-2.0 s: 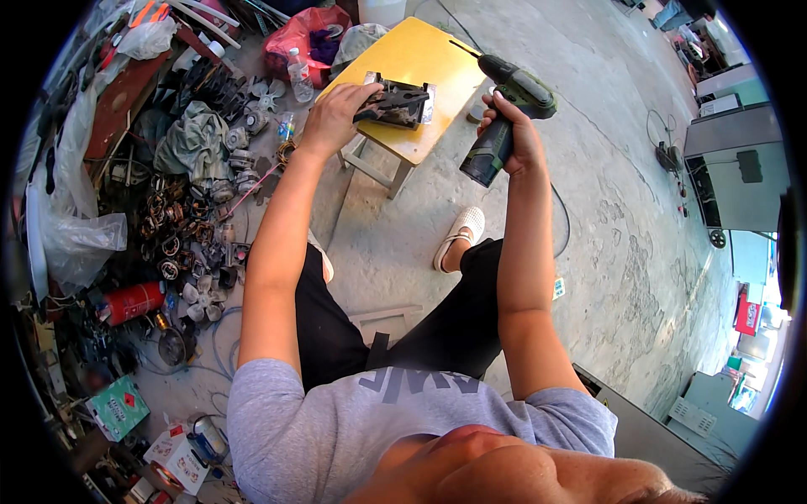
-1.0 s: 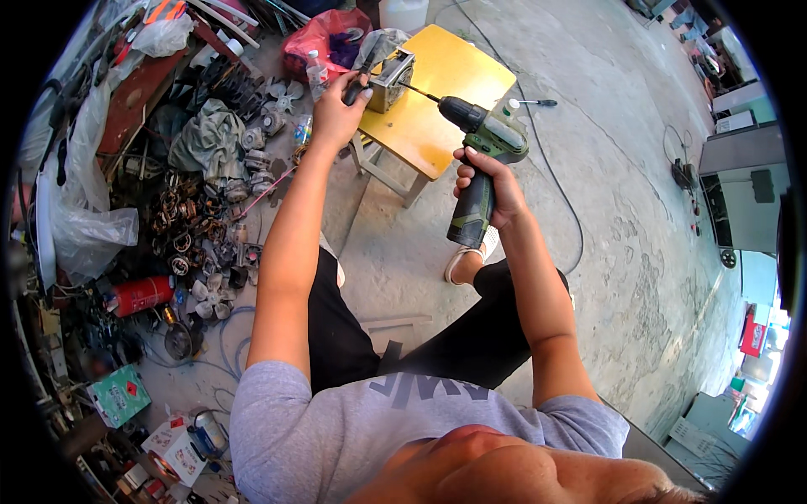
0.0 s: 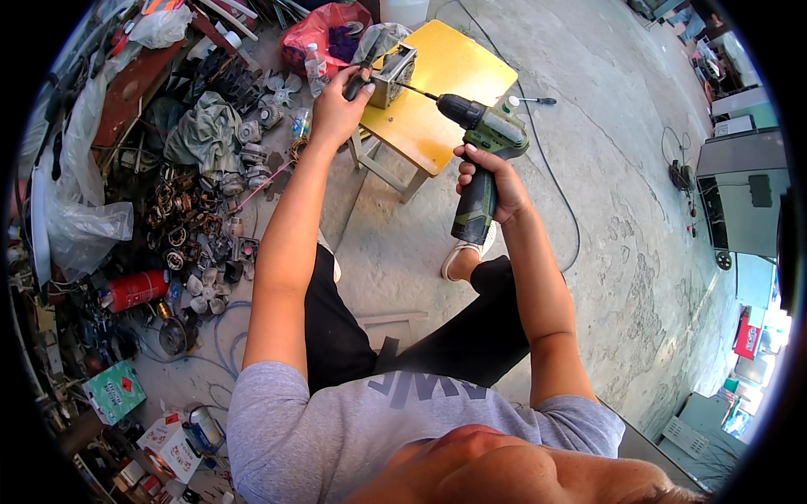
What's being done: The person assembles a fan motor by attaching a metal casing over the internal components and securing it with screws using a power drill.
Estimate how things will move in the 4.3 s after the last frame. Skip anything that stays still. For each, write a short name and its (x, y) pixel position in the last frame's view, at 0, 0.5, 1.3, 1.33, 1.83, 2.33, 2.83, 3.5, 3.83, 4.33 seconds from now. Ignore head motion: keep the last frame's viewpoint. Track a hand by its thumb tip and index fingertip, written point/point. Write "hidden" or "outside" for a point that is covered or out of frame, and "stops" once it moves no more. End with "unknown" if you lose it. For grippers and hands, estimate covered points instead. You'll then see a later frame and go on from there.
green and black cordless drill: (487, 145) (487, 146) (494, 135) (494, 135) (507, 130) stops
pliers: (362, 73) (362, 74) (364, 75) (364, 77) (353, 91) (322, 111) (336, 114) (337, 102) (337, 97) (335, 89)
left hand: (372, 85)/(359, 71) (373, 85)/(360, 70) (373, 95)/(359, 79) (374, 95)/(360, 79) (337, 113)/(338, 77) (299, 130)/(316, 93) (327, 131)/(330, 108) (327, 119)/(338, 101) (316, 114)/(333, 96) (311, 100)/(331, 93)
right hand: (470, 145)/(458, 153) (470, 145)/(458, 153) (478, 141)/(465, 142) (480, 140)/(465, 141) (492, 136)/(483, 139) (501, 138)/(491, 140) (500, 138)/(491, 140) (496, 139)/(489, 138) stops

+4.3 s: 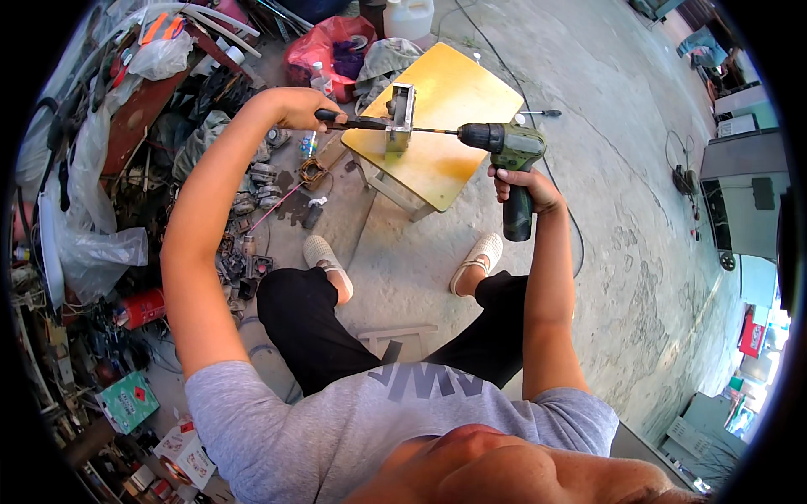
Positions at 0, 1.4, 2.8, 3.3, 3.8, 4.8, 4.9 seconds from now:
green and black cordless drill: (512, 159) (513, 159) (528, 152) (458, 126) (451, 121) (462, 123) (462, 123)
pliers: (344, 121) (337, 126) (353, 147) (332, 131) (388, 125) (380, 123) (378, 124)
left hand: (321, 133)/(340, 124) (325, 143)/(324, 131) (357, 163)/(350, 141) (360, 134)/(346, 136) (403, 135)/(386, 117) (397, 132)/(387, 126) (396, 129)/(387, 124)
right hand: (500, 173)/(491, 172) (495, 168)/(491, 170) (505, 151)/(503, 152) (464, 148)/(484, 118) (462, 134)/(474, 111) (423, 126)/(423, 123) (424, 123)/(423, 123)

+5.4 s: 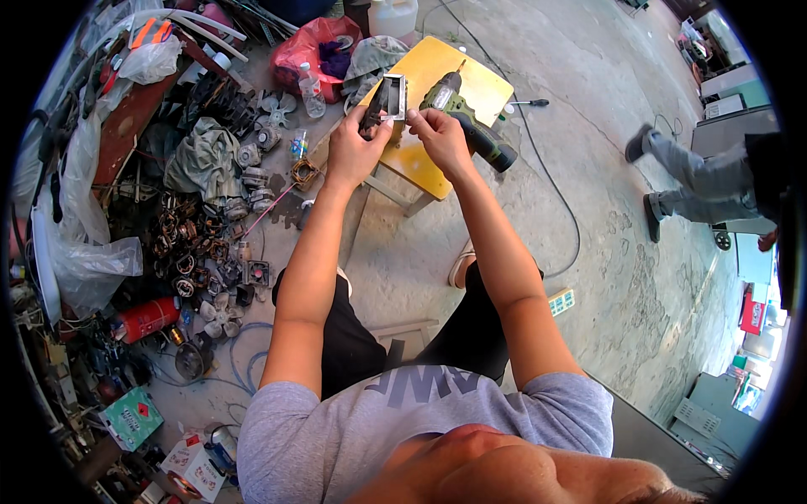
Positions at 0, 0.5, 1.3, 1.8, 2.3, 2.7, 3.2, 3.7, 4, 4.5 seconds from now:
pliers: (372, 116) (370, 116) (366, 120) (375, 128) (383, 131) (359, 131) (342, 132) (337, 133) (335, 133) (330, 134)
square fan motor with metal casing: (393, 103) (393, 104) (392, 107) (398, 104) (399, 99) (398, 102) (382, 111) (371, 110) stops
long metal screw: (410, 118) (422, 119) (405, 149) stops
left hand: (389, 122)/(380, 120) (388, 119)/(377, 118) (382, 128)/(374, 122) (385, 137)/(373, 129) (385, 142)/(379, 123) (383, 134)/(378, 131) (371, 120)/(361, 130) (362, 121)/(357, 122) (357, 121)/(352, 120) (357, 120)/(351, 124)
right hand: (409, 112)/(408, 126) (431, 118)/(431, 117) (426, 108)/(423, 100) (422, 95)/(419, 88) (419, 98)/(422, 94) (418, 101)/(423, 97) (396, 126)/(403, 115) (384, 135)/(390, 127) stops

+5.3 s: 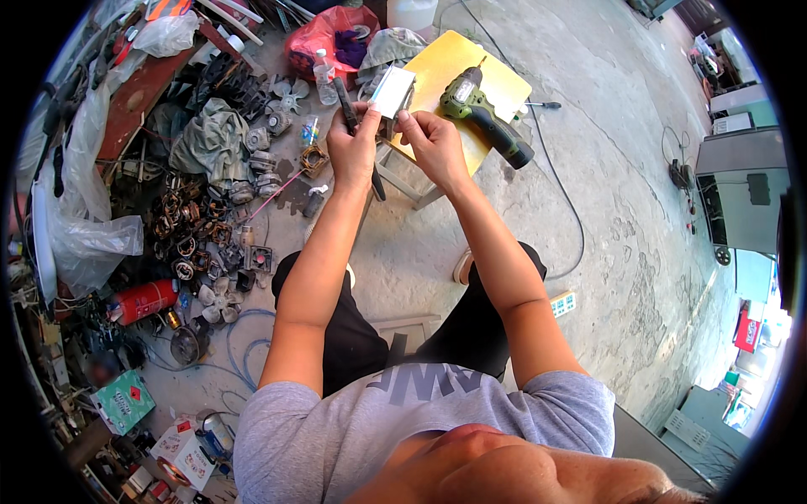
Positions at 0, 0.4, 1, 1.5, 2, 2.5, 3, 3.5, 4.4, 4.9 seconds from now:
pliers: (349, 118) (350, 119) (352, 118) (344, 115) (346, 115) (346, 115) (355, 140) (356, 137) (405, 151) (348, 152)
square fan motor with metal casing: (392, 98) (393, 99) (395, 99) (388, 97) (390, 97) (388, 96) (384, 93) (387, 89) (443, 91) (447, 96)
long metal screw: (399, 119) (398, 120) (408, 123) (427, 120) (424, 134) stops
left hand: (376, 105)/(370, 109) (376, 106)/(370, 110) (378, 105)/(373, 110) (369, 101)/(365, 107) (372, 101)/(365, 104) (368, 100)/(367, 101) (349, 99)/(353, 102) (352, 99)/(357, 103) (407, 152)/(417, 125) (352, 138)/(355, 133)
right hand: (400, 114)/(399, 134) (402, 123)/(406, 129) (415, 132)/(422, 127) (440, 125)/(444, 125) (437, 134)/(437, 131) (425, 125)/(424, 116) (422, 123)/(416, 118) (440, 104)/(416, 117) (497, 102)/(444, 92) (491, 110)/(451, 97)

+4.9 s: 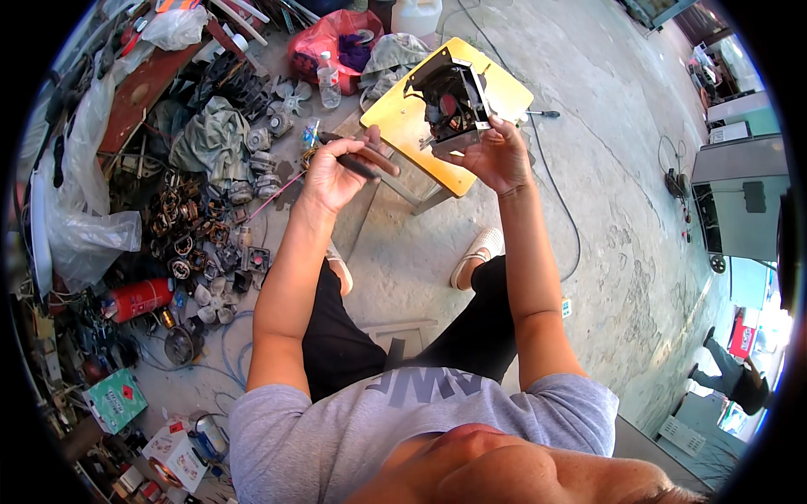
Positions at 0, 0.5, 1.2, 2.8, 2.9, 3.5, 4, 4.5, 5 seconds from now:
green and black cordless drill: (480, 94) (480, 94) (480, 94) (474, 112) (476, 111) (519, 132) (529, 164) (512, 159) (504, 156)
pliers: (353, 154) (374, 157) (401, 195) (383, 169) (381, 167) (343, 166) (340, 156) (337, 152) (337, 133)
square fan motor with metal casing: (453, 102) (447, 109) (445, 123) (410, 110) (408, 109) (374, 118) (362, 136) (364, 138) (369, 122)
left hand: (358, 141)/(360, 136) (384, 178)/(398, 149) (399, 222)/(412, 187) (383, 184)/(382, 156) (381, 182)/(380, 154) (340, 183)/(342, 155) (344, 169)/(341, 143) (342, 165)/(336, 143) (348, 144)/(356, 131)
right hand: (496, 117)/(456, 103) (481, 122)/(453, 109) (474, 139)/(457, 111) (475, 128)/(499, 101) (473, 130)/(496, 102) (493, 134)/(489, 127) (498, 170)/(495, 165) (484, 170)/(480, 162) (477, 169)/(474, 161)

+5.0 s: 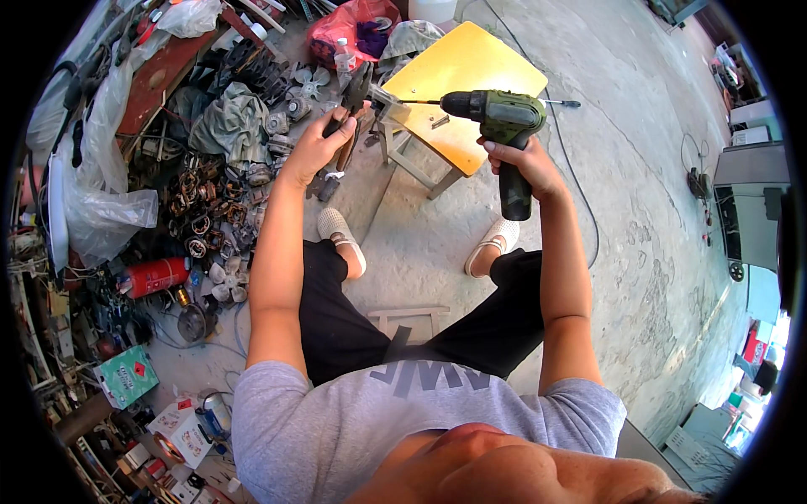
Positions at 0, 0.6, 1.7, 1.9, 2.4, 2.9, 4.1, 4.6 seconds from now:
green and black cordless drill: (508, 130) (524, 135) (523, 136) (523, 137) (514, 129) (510, 119) (513, 114) (521, 110)
pliers: (344, 111) (369, 87) (364, 96) (364, 97) (361, 95) (362, 97) (358, 115) (374, 109)
square fan motor with metal casing: (376, 101) (398, 92) (395, 93) (395, 94) (389, 92) (389, 93) (393, 81) (393, 76)
left hand: (355, 121)/(364, 110) (379, 92)/(389, 90) (392, 104)/(382, 89) (392, 104)/(382, 89) (387, 101)/(377, 88) (387, 103)/(377, 90) (378, 92)/(374, 97) (404, 97)/(390, 98)
right hand: (485, 146)/(483, 140) (503, 154)/(501, 143) (503, 156)/(499, 145) (504, 154)/(498, 143) (492, 136)/(502, 134) (489, 131)/(519, 121) (493, 125)/(507, 119) (501, 113)/(509, 117)

